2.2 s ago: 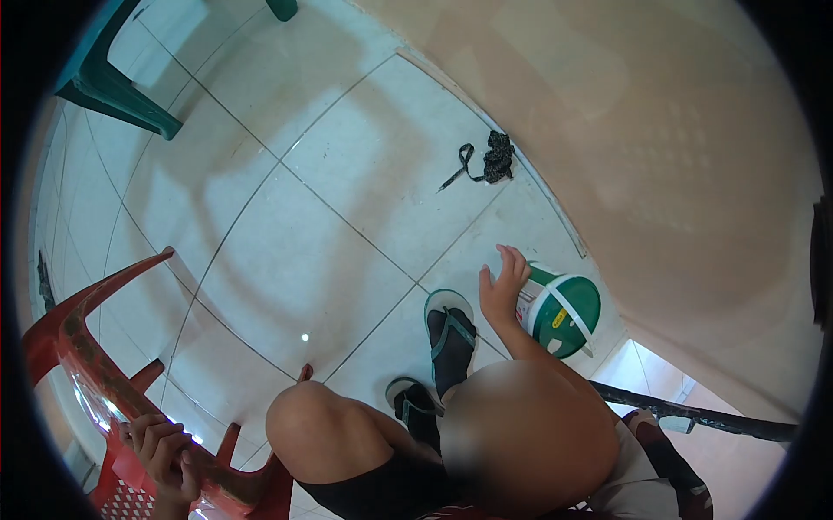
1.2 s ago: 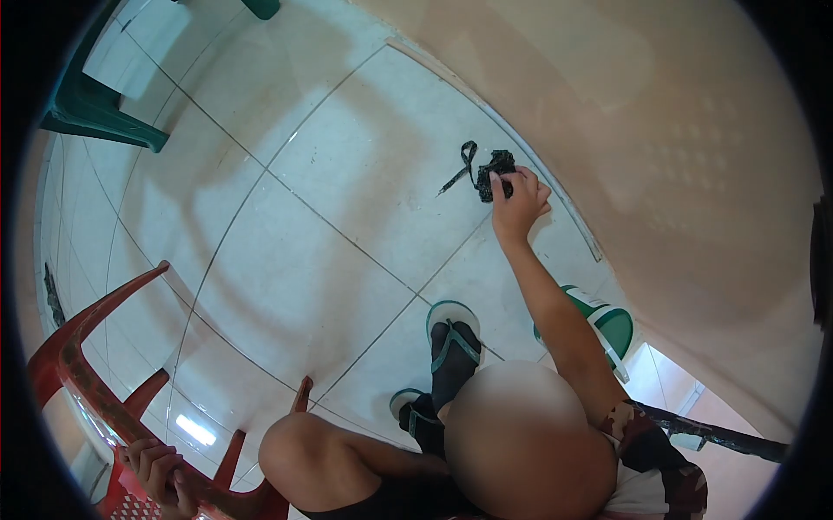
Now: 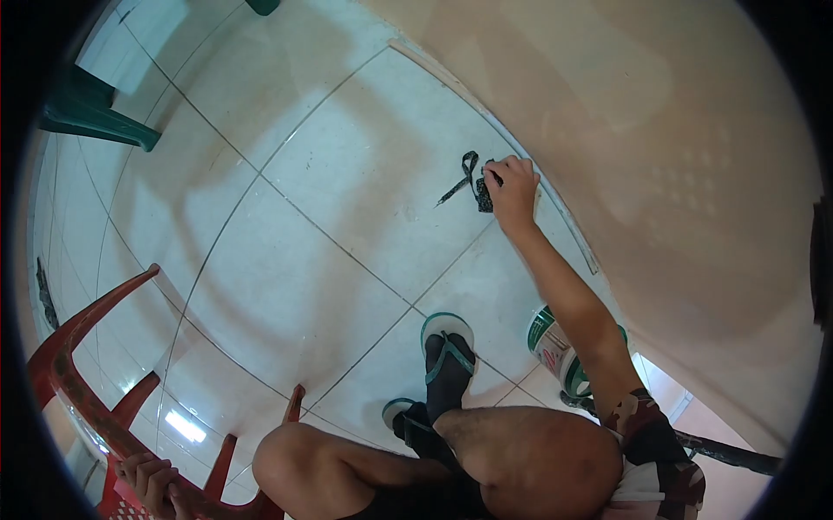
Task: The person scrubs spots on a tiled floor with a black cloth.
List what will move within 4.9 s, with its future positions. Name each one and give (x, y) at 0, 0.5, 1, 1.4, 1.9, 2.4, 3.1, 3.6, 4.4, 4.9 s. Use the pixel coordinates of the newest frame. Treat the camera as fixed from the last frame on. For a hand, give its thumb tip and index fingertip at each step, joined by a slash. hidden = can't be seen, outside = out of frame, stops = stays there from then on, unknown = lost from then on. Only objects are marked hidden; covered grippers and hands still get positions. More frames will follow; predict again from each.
black cloth rag: (485, 191) (486, 180) (486, 189) (481, 188) (486, 213) (482, 230) (486, 223) (488, 215) (472, 237) (484, 225)
right hand: (488, 174)/(488, 168) (489, 164)/(490, 161) (487, 172)/(489, 169) (486, 172)/(488, 170) (496, 194)/(498, 194) (488, 209)/(490, 207) (494, 203)/(496, 200) (496, 199)/(498, 197) (479, 222)/(482, 220) (498, 197)/(499, 198)

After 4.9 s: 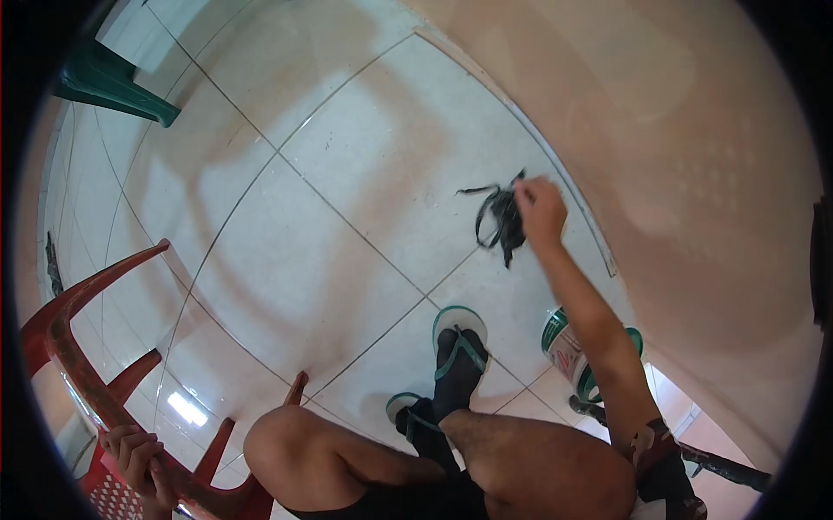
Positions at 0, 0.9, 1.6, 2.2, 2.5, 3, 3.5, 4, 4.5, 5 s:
black cloth rag: (505, 217) (477, 216) (453, 166) (417, 143) (409, 153) (402, 159) (402, 151) (407, 165) (395, 162) (395, 154)
right hand: (520, 189)/(521, 191) (480, 202)/(481, 200) (441, 131)/(435, 121) (395, 105)/(394, 100) (388, 122)/(385, 119) (381, 156)/(377, 151) (389, 119)/(388, 117) (366, 181)/(369, 182) (383, 151)/(389, 151) (379, 137)/(379, 135)

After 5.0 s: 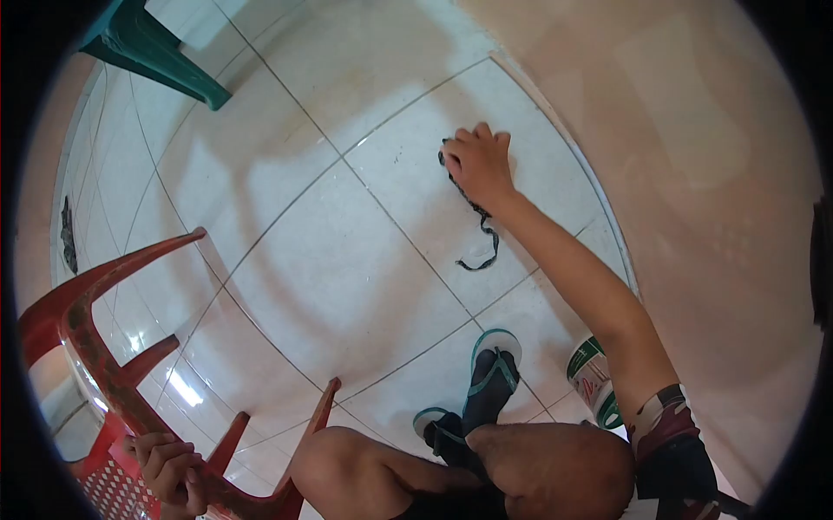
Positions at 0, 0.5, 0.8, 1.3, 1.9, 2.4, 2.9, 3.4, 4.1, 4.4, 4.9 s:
black cloth rag: (466, 179) (461, 177) (459, 169) (462, 188) (461, 190) (468, 183) (471, 182) (453, 171) (443, 172) (453, 183) (464, 181)
right hand: (452, 160)/(452, 159) (455, 165)/(455, 165) (454, 161)/(455, 162) (456, 178)/(459, 179) (456, 182)/(454, 177) (454, 165)/(460, 155) (455, 162)/(464, 151) (430, 147)/(439, 140) (429, 158)/(439, 146) (447, 178)/(455, 160) (458, 183)/(463, 168)

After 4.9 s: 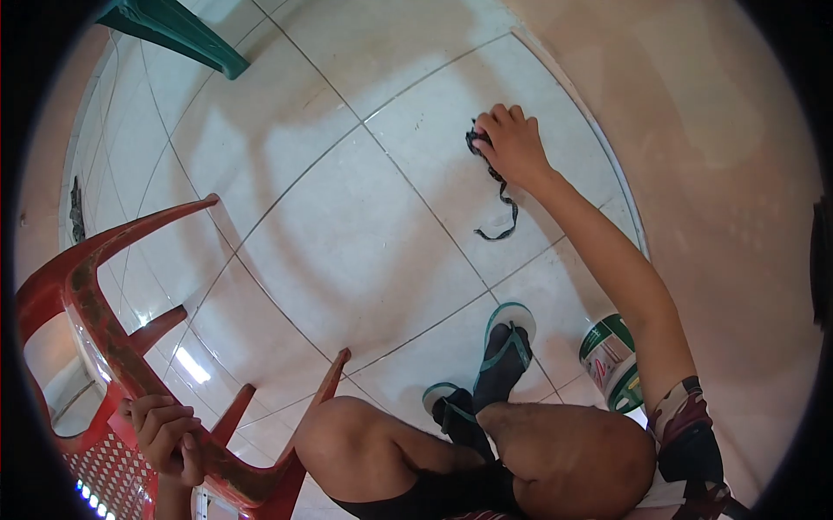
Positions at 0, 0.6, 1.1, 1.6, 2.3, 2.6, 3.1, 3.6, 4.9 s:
right hand: (478, 151)/(484, 136) (482, 153)/(490, 143) (480, 148)/(485, 139) (477, 141)/(483, 132) (478, 144)/(487, 124) (475, 131)/(483, 105) (477, 130)/(488, 101) (482, 118)/(492, 89) (476, 122)/(478, 92)

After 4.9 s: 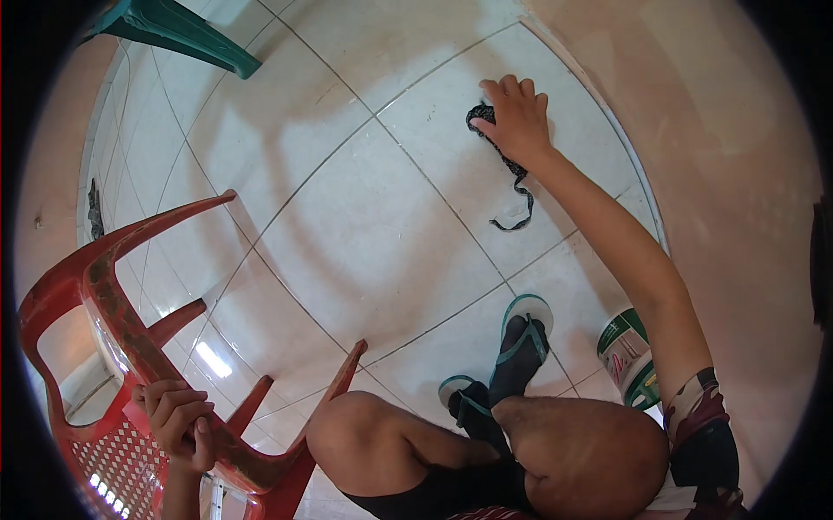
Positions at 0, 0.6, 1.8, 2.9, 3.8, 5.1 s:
black cloth rag: (495, 134) (500, 132) (486, 124) (485, 118) (453, 163) (440, 134)
right hand: (487, 112)/(487, 82) (479, 89)/(484, 62) (465, 91)/(465, 61) (470, 89)/(472, 64) (435, 173)/(429, 170) (421, 120)/(426, 120)

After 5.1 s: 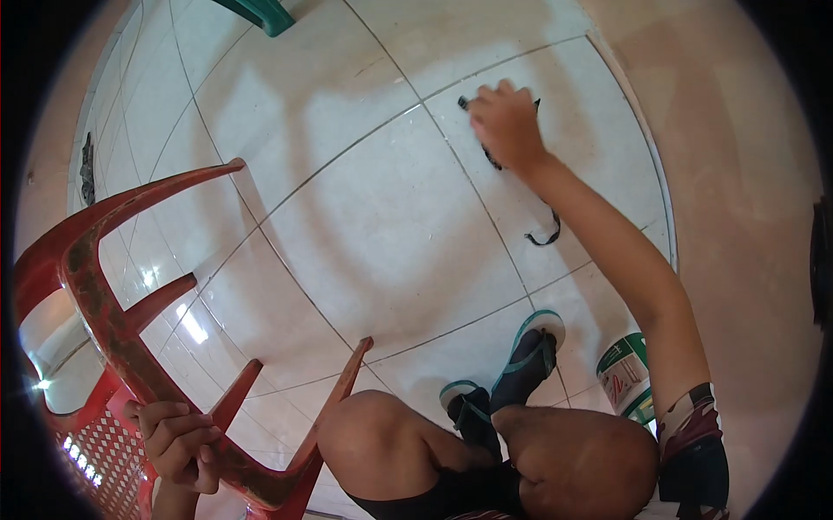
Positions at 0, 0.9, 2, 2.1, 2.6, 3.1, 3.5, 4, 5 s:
black cloth rag: (496, 136) (512, 177) (551, 190) (552, 198) (551, 183) (550, 155) (561, 204) (567, 184) (570, 117)
right hand: (477, 118)/(483, 119) (511, 167)/(503, 157) (556, 175)/(555, 163) (558, 180)/(556, 167) (551, 154)/(550, 146) (553, 127)/(553, 121) (565, 183)/(562, 172) (571, 161)/(571, 153) (576, 88)/(576, 86)

